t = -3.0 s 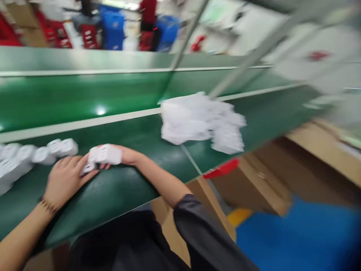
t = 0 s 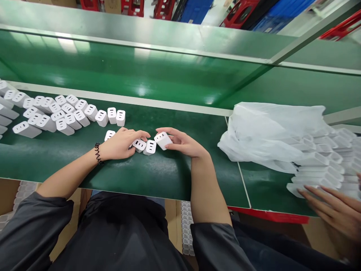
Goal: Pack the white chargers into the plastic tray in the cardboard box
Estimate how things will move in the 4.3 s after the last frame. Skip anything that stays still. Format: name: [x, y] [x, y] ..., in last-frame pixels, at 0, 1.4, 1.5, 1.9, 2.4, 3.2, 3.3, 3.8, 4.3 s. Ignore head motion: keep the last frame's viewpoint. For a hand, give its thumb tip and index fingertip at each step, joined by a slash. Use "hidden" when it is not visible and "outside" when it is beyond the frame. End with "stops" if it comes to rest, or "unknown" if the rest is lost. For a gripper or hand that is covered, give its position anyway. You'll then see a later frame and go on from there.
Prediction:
white charger: [164, 141] [155, 149] [155, 149] [149, 153] [152, 148] [155, 151] [155, 151] [158, 150] [160, 151]
white charger: [150, 148] [147, 146] [146, 146] [143, 149] [146, 145] [149, 148] [148, 148] [151, 146] [153, 148]
white charger: hidden hidden hidden [127, 140] [128, 141] [130, 151] [129, 150] [123, 160] [118, 155]
white charger: hidden hidden hidden [118, 139] [119, 141] [123, 146] [123, 146] [125, 151] [126, 150]
white charger: [109, 136] [109, 136] [109, 136] [110, 140] [112, 140] [115, 140] [117, 141] [129, 145] [134, 146]
left hand: [133, 146]/[148, 138] [145, 154]/[154, 134] [140, 156]/[150, 130] [123, 152]/[129, 126] [130, 152]/[131, 133] [137, 158]/[127, 127] [134, 155]/[129, 129] [125, 168]/[135, 132] [116, 163]/[137, 135]
right hand: [165, 147]/[156, 132] [158, 153]/[149, 133] [157, 155]/[147, 132] [136, 153]/[133, 143] [142, 146]/[138, 138] [143, 150]/[137, 142] [143, 149]/[137, 142] [146, 148]/[140, 140] [147, 151]/[140, 141]

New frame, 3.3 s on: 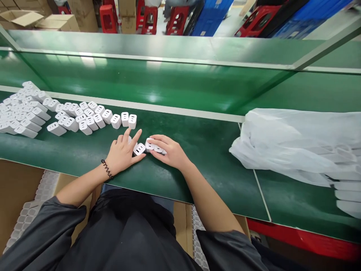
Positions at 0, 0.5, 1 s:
white charger: [139, 150] [133, 158] [129, 152]
white charger: [129, 140] [140, 144] [144, 145]
left hand: [144, 155]/[140, 130] [135, 166]/[145, 133] [126, 160]/[147, 136]

